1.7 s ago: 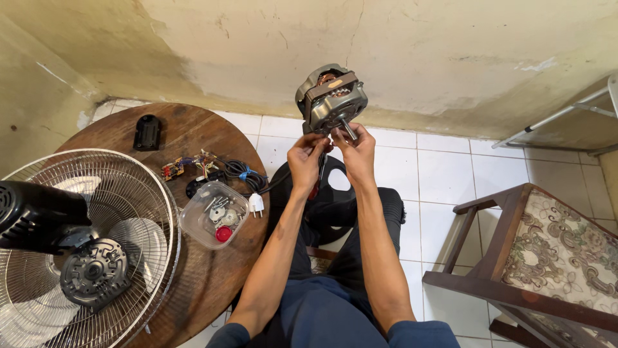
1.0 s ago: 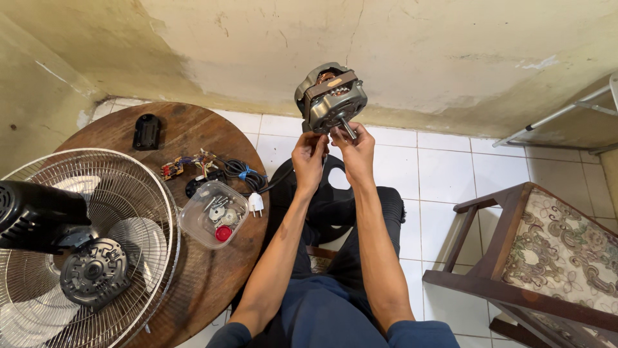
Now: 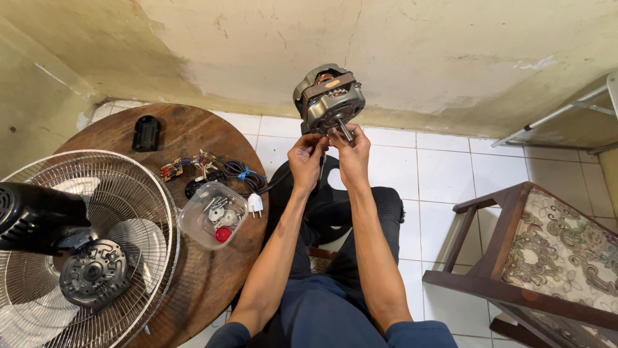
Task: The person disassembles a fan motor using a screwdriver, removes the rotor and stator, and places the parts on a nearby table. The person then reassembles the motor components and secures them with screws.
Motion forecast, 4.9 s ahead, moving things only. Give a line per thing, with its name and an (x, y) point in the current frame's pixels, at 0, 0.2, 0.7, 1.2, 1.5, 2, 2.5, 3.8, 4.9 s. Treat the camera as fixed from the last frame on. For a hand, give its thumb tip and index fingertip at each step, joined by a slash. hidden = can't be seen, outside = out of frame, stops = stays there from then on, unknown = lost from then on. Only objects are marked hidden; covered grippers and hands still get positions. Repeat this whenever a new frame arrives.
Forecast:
metal motor end cover: (336, 109) (339, 110) (340, 113) (341, 115) (341, 116) (341, 118) (342, 119) (339, 119) (339, 123)
right hand: (331, 131)/(336, 128) (335, 133)/(337, 125) (321, 136)/(333, 127) (312, 136)/(347, 115) (313, 142)/(343, 117) (314, 144)/(343, 119) (313, 145)/(343, 121) (311, 146)/(341, 120) (309, 153)/(338, 119)

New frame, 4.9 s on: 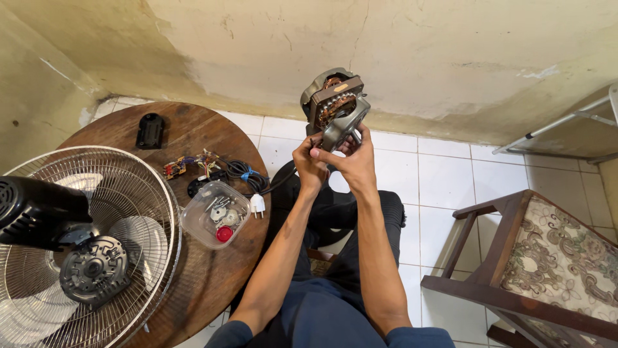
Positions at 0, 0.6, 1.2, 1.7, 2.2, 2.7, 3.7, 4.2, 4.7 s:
metal motor end cover: (346, 125) (346, 126) (342, 127) (345, 125) (348, 125) (364, 134) (383, 145) (387, 153) (442, 182)
left hand: (325, 146)/(326, 136) (326, 146)/(329, 137) (325, 145)/(328, 136) (326, 146)/(330, 138) (329, 143)/(331, 138) (333, 137)/(330, 135) (336, 136)/(330, 133) (333, 133)/(330, 133) (335, 138)/(332, 135)
right hand: (316, 154)/(345, 121) (319, 153)/(354, 122) (316, 149)/(353, 119) (319, 152)/(355, 123) (320, 149)/(355, 122) (334, 152)/(368, 130) (345, 151)/(351, 133) (344, 149)/(355, 134) (394, 193)/(407, 168)

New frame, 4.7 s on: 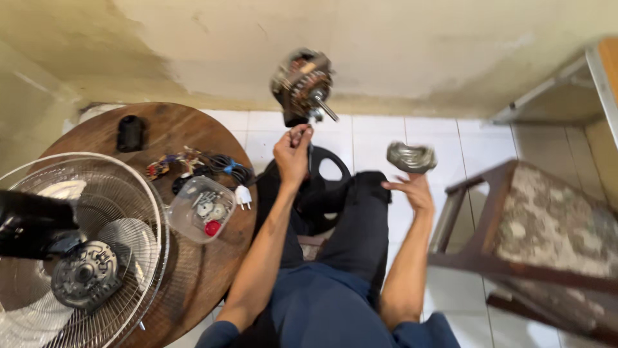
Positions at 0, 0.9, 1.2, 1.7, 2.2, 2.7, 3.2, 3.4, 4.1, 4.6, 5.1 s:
metal motor end cover: (410, 158) (379, 169) (366, 163) (300, 174) (209, 143) (187, 125) (177, 131) stops
red-handled screwdriver: (310, 159) (345, 169) (327, 165) (284, 177) (185, 192) (178, 185) (177, 189) (179, 191) (189, 232) (197, 217) (218, 168)
small silver screw: hidden hidden hidden hidden (184, 127) (165, 124) (166, 126) (176, 125) hidden hidden hidden
left hand: (309, 130)/(307, 128) (358, 163)/(356, 157) (348, 163)/(348, 156) (303, 174)/(301, 165) (181, 133)/(181, 129) (163, 127)/(166, 125) (164, 130)/(166, 127) (167, 129)/(171, 127) (187, 164)/(191, 166) (178, 153)/(186, 152) (191, 127)/(211, 125)
right hand: (376, 178)/(386, 153) (378, 167)/(380, 162) (359, 167)/(365, 163) (307, 172)/(313, 171) (239, 139)/(241, 132) (205, 123)/(204, 122) (198, 124)/(209, 113) (180, 121)/(173, 117) (211, 179)/(204, 175) (196, 204)/(189, 191) (204, 152)/(201, 156)

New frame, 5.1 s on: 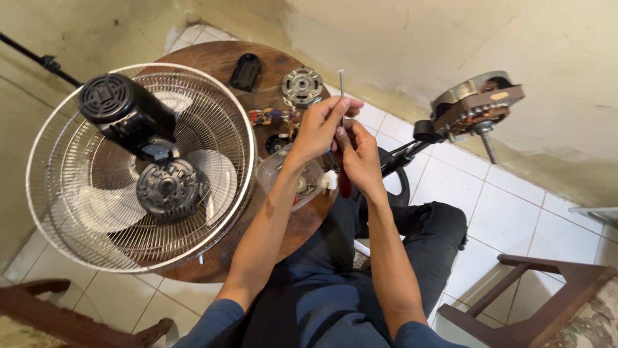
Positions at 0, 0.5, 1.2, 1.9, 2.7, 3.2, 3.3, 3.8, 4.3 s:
fan motor with copper windings: (475, 105) (475, 105) (466, 108) (483, 111) (489, 102) (491, 102) (492, 101) (495, 106) (490, 103)
red-handled screwdriver: (343, 150) (455, 168) (469, 175) (453, 179) (483, 166) (522, 151) (530, 146) (503, 146) (504, 140)
left hand: (344, 101)/(357, 105) (433, 122)/(432, 86) (450, 116)/(451, 79) (461, 99)/(469, 75) (468, 103)/(468, 76) (485, 118)/(467, 88) (486, 124)/(465, 93) (494, 62)/(483, 62) (497, 54)/(508, 68)
right hand: (338, 128)/(331, 130) (443, 148)/(444, 141) (473, 142)/(455, 159) (472, 141)/(454, 158) (492, 137)/(468, 155) (510, 131)/(506, 148) (514, 129)/(511, 140) (485, 127)/(503, 123) (483, 118)/(513, 114)

